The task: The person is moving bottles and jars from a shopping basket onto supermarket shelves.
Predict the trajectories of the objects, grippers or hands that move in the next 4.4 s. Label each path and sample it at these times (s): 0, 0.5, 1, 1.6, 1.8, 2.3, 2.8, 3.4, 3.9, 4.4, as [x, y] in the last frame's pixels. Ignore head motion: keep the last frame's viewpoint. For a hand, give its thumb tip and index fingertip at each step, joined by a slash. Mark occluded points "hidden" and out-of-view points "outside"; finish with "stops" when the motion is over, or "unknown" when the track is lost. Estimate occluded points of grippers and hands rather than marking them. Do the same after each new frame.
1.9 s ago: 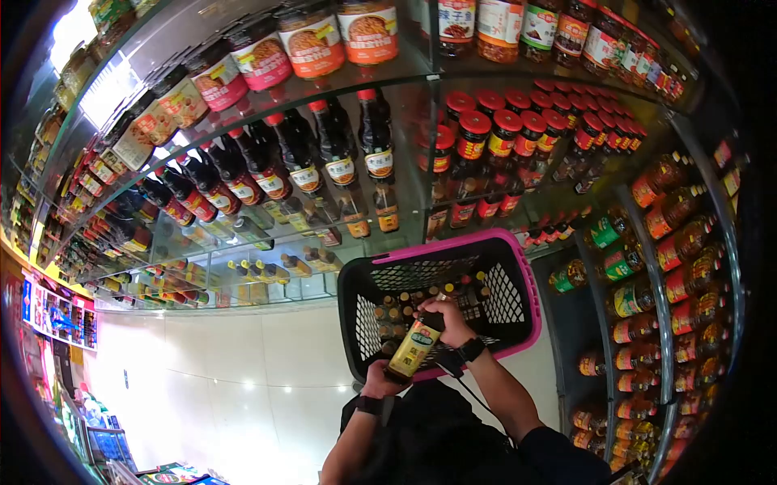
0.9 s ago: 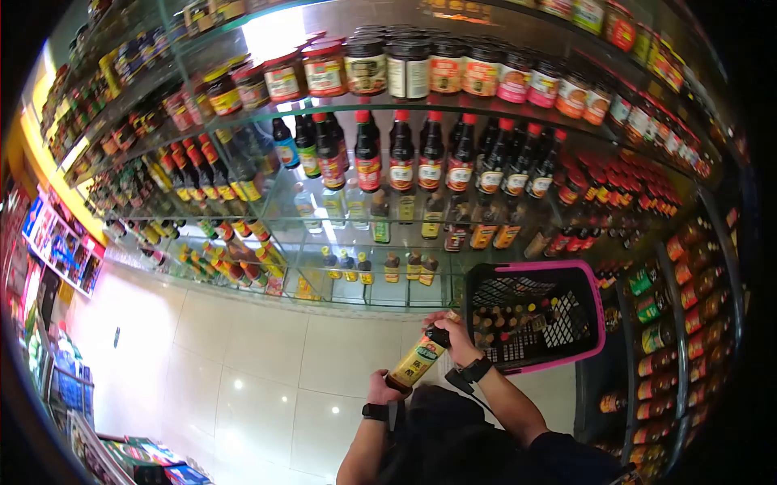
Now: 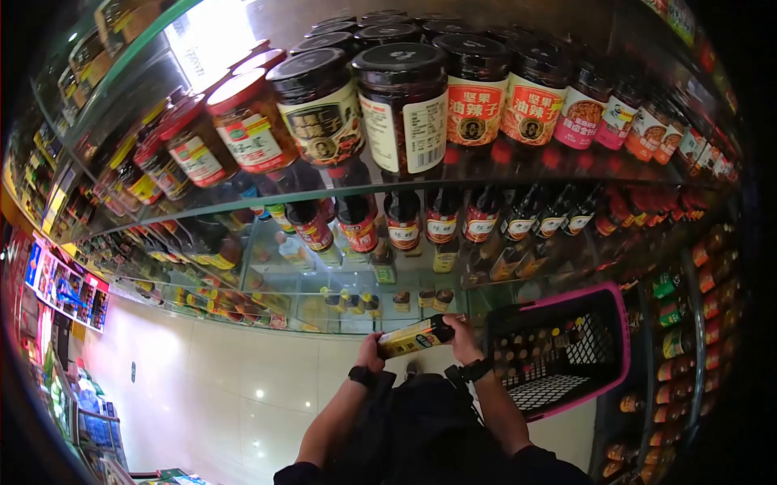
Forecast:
yellow-label vinegar bottle: [413, 337] [422, 290] [412, 279] [404, 287] [405, 275] [400, 270] [409, 270] stops
left hand: [381, 332]/[389, 330] [424, 301]/[429, 292] [405, 279]/[411, 278] [393, 271]/[406, 271] [390, 262]/[406, 261] [391, 257]/[400, 253] [382, 299]/[399, 299] [413, 407]/[420, 406] [465, 413]/[470, 413] [537, 377]/[541, 378]
right hand: [448, 316]/[443, 315] [432, 300]/[438, 286] [408, 286]/[411, 272] [404, 273]/[409, 261] [402, 261]/[409, 249] [400, 248]/[412, 235] [413, 280]/[428, 267] [446, 406]/[445, 402] [498, 423]/[497, 420] [575, 379]/[573, 377]

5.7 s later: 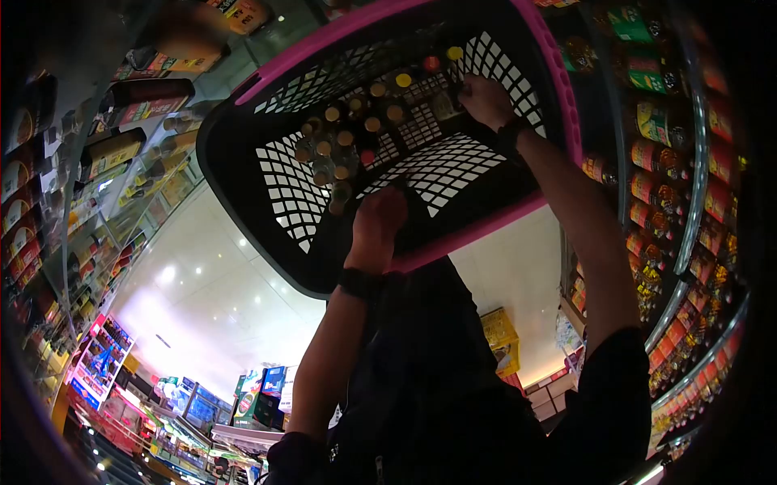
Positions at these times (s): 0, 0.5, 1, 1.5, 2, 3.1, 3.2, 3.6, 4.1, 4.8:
yellow-label vinegar bottle: [447, 102] [448, 172] [441, 219] [440, 269] [413, 272] [227, 385] [212, 374] [170, 358] [127, 277] [80, 241]
left hand: [377, 194]/[392, 190] [377, 177]/[398, 176] [387, 218]/[417, 210] [414, 307]/[417, 259] [360, 298]/[392, 269] [213, 369]/[220, 367] [201, 361]/[209, 358] [172, 349]/[176, 344] [120, 266]/[126, 256] [89, 230]/[92, 222]
right hand: [464, 89]/[465, 77] [509, 122]/[511, 121] [512, 137]/[508, 140] [525, 178]/[498, 153] [448, 187]/[444, 176] [195, 387]/[200, 382] [178, 372]/[180, 366] [129, 357]/[140, 347] [97, 265]/[104, 257] [69, 268]/[63, 247]

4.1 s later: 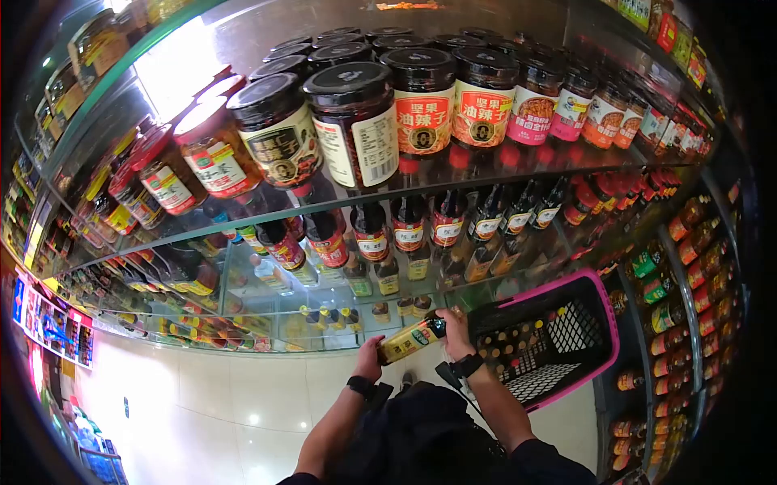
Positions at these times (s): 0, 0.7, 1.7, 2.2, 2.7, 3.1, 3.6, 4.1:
yellow-label vinegar bottle: [410, 339] [423, 292] [413, 275] [411, 276] [412, 268] [412, 266] [415, 264] [418, 264]
left hand: [376, 336]/[384, 334] [411, 294]/[420, 293] [401, 276]/[410, 276] [399, 276]/[408, 273] [403, 275]/[409, 269] [402, 275]/[407, 269] [409, 274]/[413, 266] [392, 301]/[405, 299]
right hand: [440, 309]/[440, 311] [424, 294]/[427, 282] [408, 270]/[411, 261] [407, 270]/[410, 259] [407, 264]/[412, 254] [408, 260]/[417, 246] [413, 257]/[422, 240] [415, 268]/[431, 246]

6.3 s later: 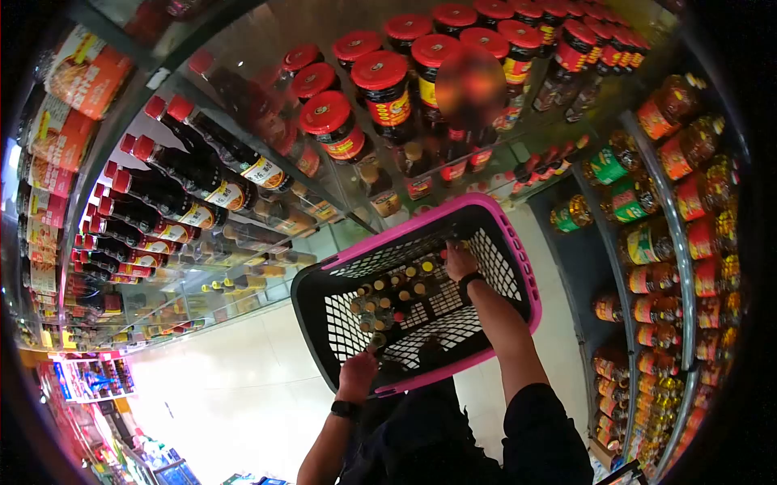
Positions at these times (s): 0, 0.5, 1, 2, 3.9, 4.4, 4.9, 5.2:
red-label cooking wine bottle: [447, 258] [450, 256] [452, 296] [378, 337] [591, 343] [606, 254] [554, 153] [527, 143]
left hand: [373, 364]/[373, 363] [371, 367]/[371, 368] [371, 354]/[375, 358] [335, 392]/[362, 387] [585, 331]/[586, 334] [589, 244]/[596, 246] [564, 207]/[573, 203] [548, 183]/[552, 177]
right hand: [446, 255]/[453, 237] [448, 254]/[451, 249] [447, 295]/[456, 293] [357, 339]/[368, 343] [649, 347]/[641, 345] [659, 242]/[656, 237] [591, 134]/[587, 125] [561, 118]/[556, 111]

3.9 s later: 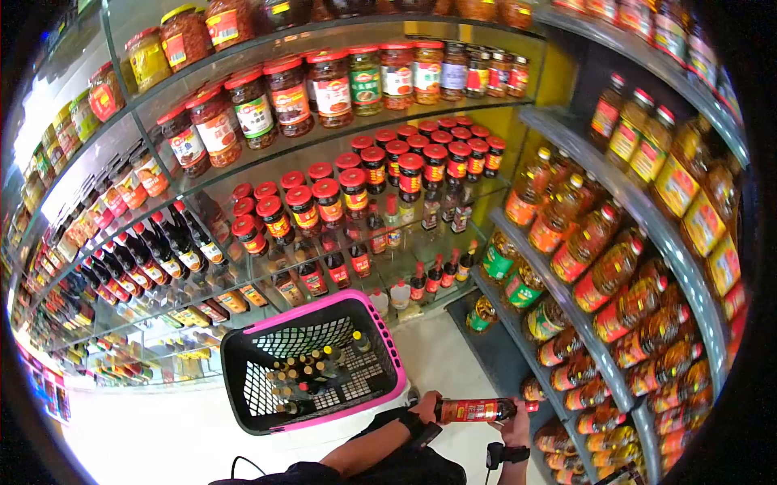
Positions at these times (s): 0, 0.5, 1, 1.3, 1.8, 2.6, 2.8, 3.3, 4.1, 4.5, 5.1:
red-label cooking wine bottle: [476, 411] [473, 328] [417, 252] [397, 247] [387, 237] [384, 232] [392, 248] stops
left hand: [442, 390]/[447, 394] [422, 312]/[433, 314] [401, 286]/[412, 283] [390, 270]/[398, 267] [378, 229]/[385, 227] [380, 225]/[386, 223] [380, 251]/[387, 249] [419, 301]/[422, 304] [456, 382]/[461, 386] [407, 425]/[407, 429] [269, 428]/[267, 432]
right hand: [518, 397]/[509, 397] [493, 297]/[492, 295] [416, 226]/[417, 220] [395, 219]/[395, 216] [382, 212]/[383, 209] [381, 212]/[384, 206] [395, 233]/[399, 223] [453, 319]/[453, 317] [487, 408]/[485, 406] [455, 444]/[453, 441] [346, 437]/[345, 437]

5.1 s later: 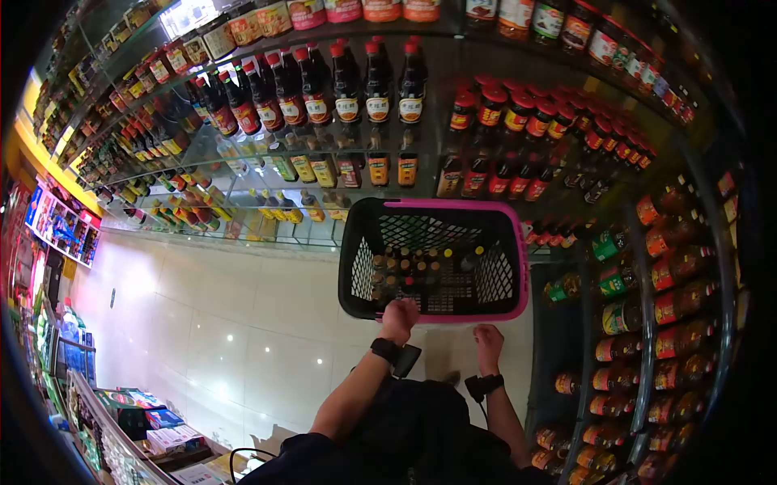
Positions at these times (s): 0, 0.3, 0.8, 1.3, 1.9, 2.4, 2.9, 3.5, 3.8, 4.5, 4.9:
blue-label soy sauce bottle: [409, 283] [409, 283] [409, 283] [409, 283] [400, 278] [405, 271] [422, 268] [409, 255] [419, 249] [353, 240] [258, 253]
left hand: [406, 298]/[404, 303] [370, 283]/[368, 284] [370, 272]/[371, 274] [389, 277]/[390, 276] [371, 272]/[372, 272] [378, 275]/[378, 274] [397, 265]/[396, 260] [390, 235]/[402, 243] [399, 231]/[414, 237] [321, 243]/[336, 246] [215, 258]/[230, 258]
right hand: [480, 327]/[478, 327] [456, 315]/[454, 314] [456, 268]/[456, 268] [427, 267]/[427, 264] [396, 261]/[398, 259] [403, 255]/[405, 254] [441, 205]/[442, 209] [439, 186]/[441, 192] [438, 188]/[441, 189] [350, 182]/[352, 183] [222, 201]/[226, 201]

